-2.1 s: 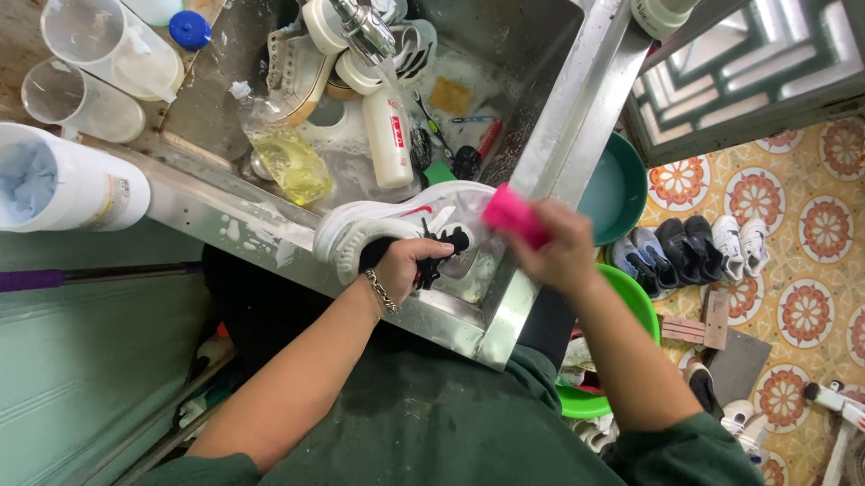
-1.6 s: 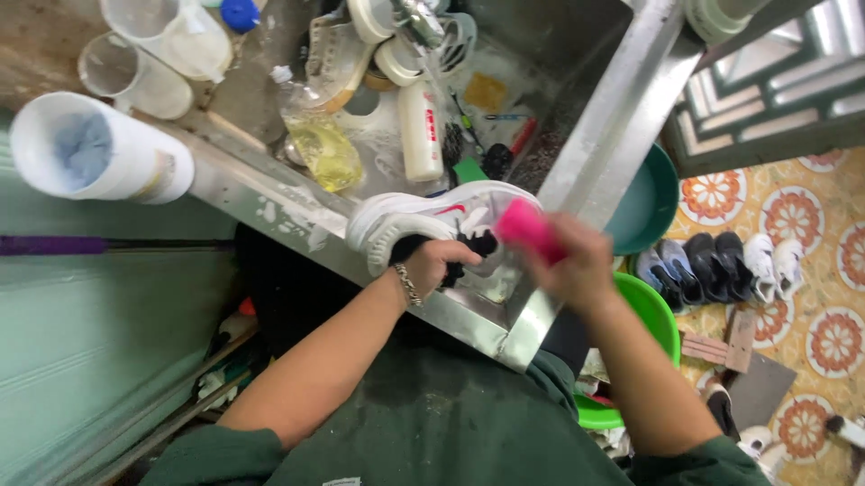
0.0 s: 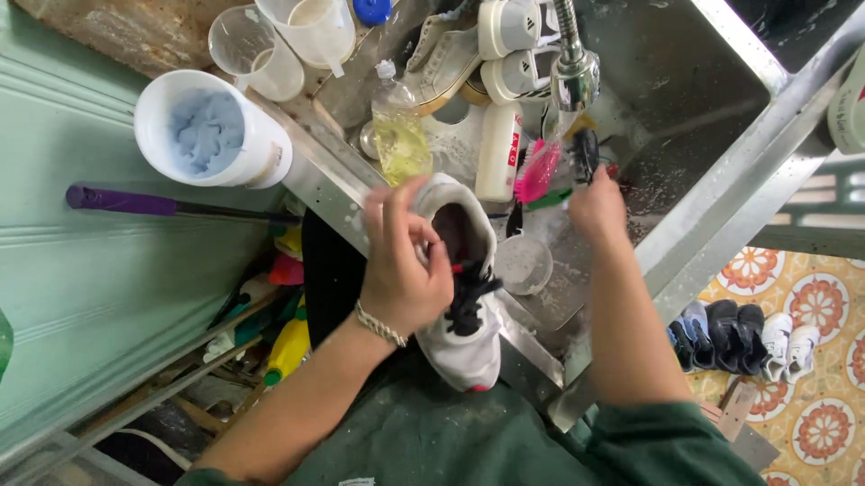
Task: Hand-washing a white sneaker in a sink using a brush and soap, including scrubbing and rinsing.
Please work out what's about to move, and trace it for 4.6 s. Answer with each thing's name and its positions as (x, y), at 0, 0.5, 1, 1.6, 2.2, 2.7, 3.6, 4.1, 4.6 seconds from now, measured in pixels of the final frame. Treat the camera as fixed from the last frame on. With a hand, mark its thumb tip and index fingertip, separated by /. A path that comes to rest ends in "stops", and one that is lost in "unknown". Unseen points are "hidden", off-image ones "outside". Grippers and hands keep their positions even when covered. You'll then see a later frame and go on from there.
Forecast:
white sneaker with red swoosh and black laces: (457, 286) (458, 294) (489, 361) (482, 353) (485, 357) (482, 348) (486, 355) stops
black long-handled brush: (587, 159) (512, 271) (721, 275) (583, 242) (586, 231) (574, 231) (578, 222) (534, 251) (555, 238)
left hand: (432, 246)/(424, 177) (460, 203)/(466, 181) (533, 224)/(528, 269) (522, 243)/(531, 235) (519, 223)/(526, 238) (515, 222)/(522, 232) (515, 227)/(520, 245) (523, 238)/(511, 253) (525, 235)/(525, 258)
right hand: (580, 201)/(598, 172) (530, 290)/(529, 271) (844, 277)/(762, 264) (664, 190)/(618, 209) (673, 178)/(632, 195) (642, 160)/(623, 182) (615, 146)/(602, 163) (542, 198)/(535, 222) (609, 189)/(594, 180)

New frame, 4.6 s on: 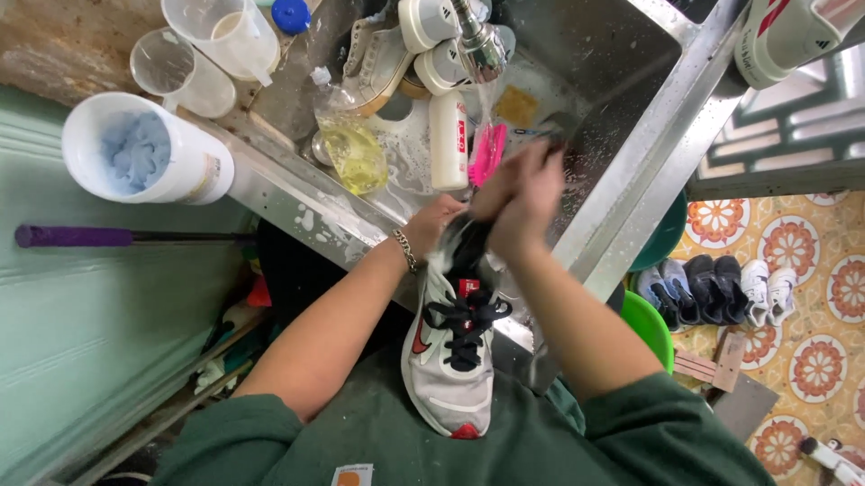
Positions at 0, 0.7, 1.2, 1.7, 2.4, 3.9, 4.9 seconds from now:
white sneaker with red swoosh and black laces: (453, 333) (461, 337) (462, 339) (460, 290) (431, 252) (419, 238) (419, 231)
black long-handled brush: (500, 205) (510, 192) (493, 211) (485, 212) (542, 209) (524, 262) (479, 287)
left hand: (475, 209)/(479, 232) (479, 209)/(471, 228) (473, 201)/(475, 227) (432, 203)/(431, 212) (373, 292)/(372, 240) (468, 249)/(481, 261) (462, 261)/(466, 250)
right hand: (535, 148)/(525, 144) (557, 115)/(532, 143) (509, 152)/(503, 162) (475, 222)/(480, 210) (541, 222)/(548, 206) (534, 290)/(532, 259) (495, 315)/(489, 295)

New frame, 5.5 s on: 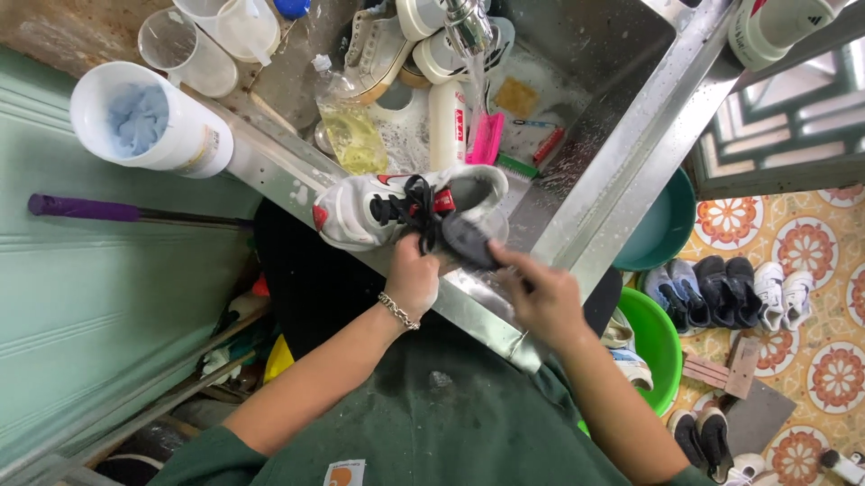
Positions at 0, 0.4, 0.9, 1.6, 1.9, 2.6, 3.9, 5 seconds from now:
white sneaker with red swoosh and black laces: (408, 207) (410, 209) (419, 213) (394, 187) (398, 90) (365, 126) (432, 145) (415, 139)
black long-handled brush: (487, 254) (498, 237) (537, 168) (450, 149) (492, 235) (500, 212) (452, 201) (447, 215)
left hand: (442, 251)/(457, 233) (444, 264)/(460, 246) (443, 248)/(449, 267) (371, 174)/(422, 166) (396, 147)/(340, 78) (336, 127)/(363, 112) (421, 140)/(443, 144) (403, 126)/(422, 135)
right hand: (498, 274)/(492, 256) (513, 260)/(507, 239) (503, 223)/(528, 193) (449, 226)/(439, 154) (505, 242)/(500, 240) (526, 231)/(511, 220) (462, 193)/(463, 201) (448, 221)/(442, 229)

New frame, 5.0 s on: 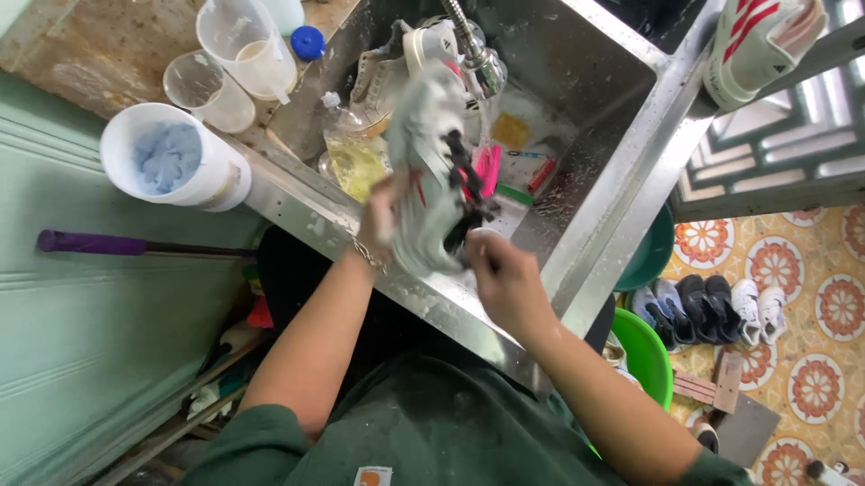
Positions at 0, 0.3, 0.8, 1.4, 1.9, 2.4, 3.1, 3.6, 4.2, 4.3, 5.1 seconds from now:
white sneaker with red swoosh and black laces: (435, 173) (451, 200) (441, 186) (452, 192) (455, 194) (435, 176) (440, 183) (464, 202) (441, 194) (451, 199) (462, 197)
black long-handled brush: (468, 243) (480, 252) (479, 249) (480, 261) (489, 257) (472, 262) (472, 262) (489, 263) (479, 267) (492, 257) (488, 258)
left hand: (427, 162)/(439, 169) (437, 191)/(448, 204) (430, 206)/(433, 189) (446, 185)/(445, 190) (452, 187)/(455, 196) (420, 169)/(432, 180) (453, 173)/(442, 181) (453, 191)/(460, 209) (421, 188)/(433, 201) (439, 197)/(444, 207) (483, 205)/(486, 217)
right hand: (468, 249)/(463, 256) (476, 249)/(470, 255) (477, 240)/(472, 245) (487, 246)/(478, 248) (487, 245)/(486, 255) (477, 270)/(475, 279) (483, 270)/(479, 276) (492, 253)/(492, 257) (488, 283)/(476, 274) (502, 262)/(489, 256) (501, 282)/(486, 289)

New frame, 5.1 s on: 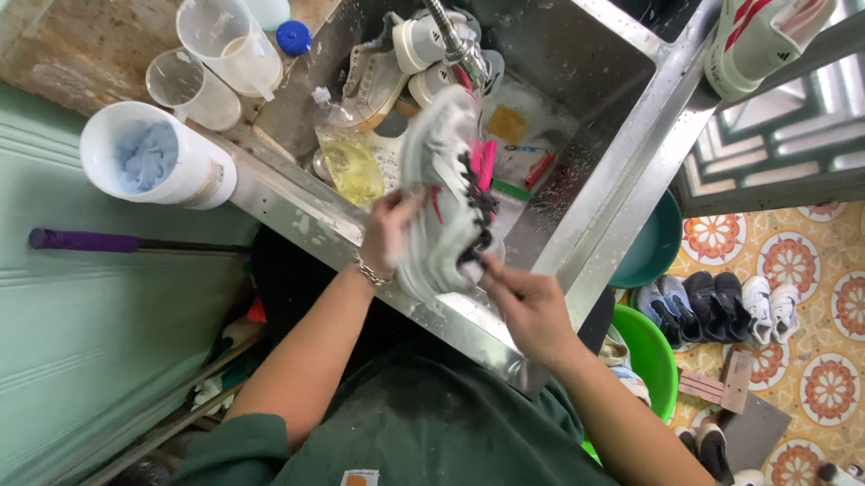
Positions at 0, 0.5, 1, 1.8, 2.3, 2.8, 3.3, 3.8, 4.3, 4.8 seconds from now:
white sneaker with red swoosh and black laces: (446, 196) (461, 216) (434, 181) (459, 213) (363, 169) (447, 189) (454, 156) (488, 107) (498, 93) (491, 126)
black long-handled brush: (478, 257) (496, 274) (464, 275) (491, 275) (527, 232) (477, 248) stops
left hand: (466, 204)/(472, 216) (456, 214)/(466, 231) (425, 181)/(431, 184) (457, 209)/(462, 218) (352, 169)/(385, 168) (429, 184)/(443, 192) (412, 144)/(406, 152) (483, 156)/(456, 163) (504, 75)/(475, 88) (509, 118)/(485, 100)
right hand: (483, 283)/(469, 290) (497, 262)/(487, 276) (479, 301)/(466, 292) (494, 259)/(484, 271) (535, 265)/(535, 238) (496, 176)/(461, 181) (482, 119)/(483, 112) (514, 76)/(519, 70) (499, 83)/(511, 83) (498, 107)/(479, 127)

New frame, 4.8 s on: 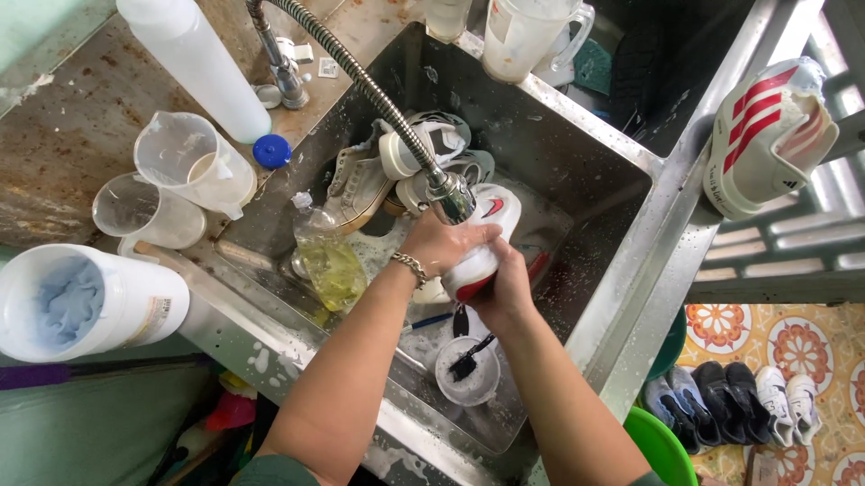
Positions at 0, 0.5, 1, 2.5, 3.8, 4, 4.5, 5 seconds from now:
white sneaker with red swoosh and black laces: (481, 240) (481, 247) (491, 258) (484, 240) (451, 266) (434, 282) (444, 284) (447, 282)
left hand: (501, 236)/(475, 212) (499, 246)/(479, 240) (507, 253)/(496, 240) (491, 220)/(471, 239) (458, 325)/(448, 321) (441, 325)/(430, 328) (421, 317)/(432, 324) (408, 274)/(429, 282)
right hand: (489, 223)/(469, 237) (477, 234)/(468, 241) (483, 238)/(484, 237) (484, 230)/(479, 230) (482, 222)/(472, 230) (469, 224)/(452, 227) (498, 229)/(468, 247) (497, 242)/(462, 235)

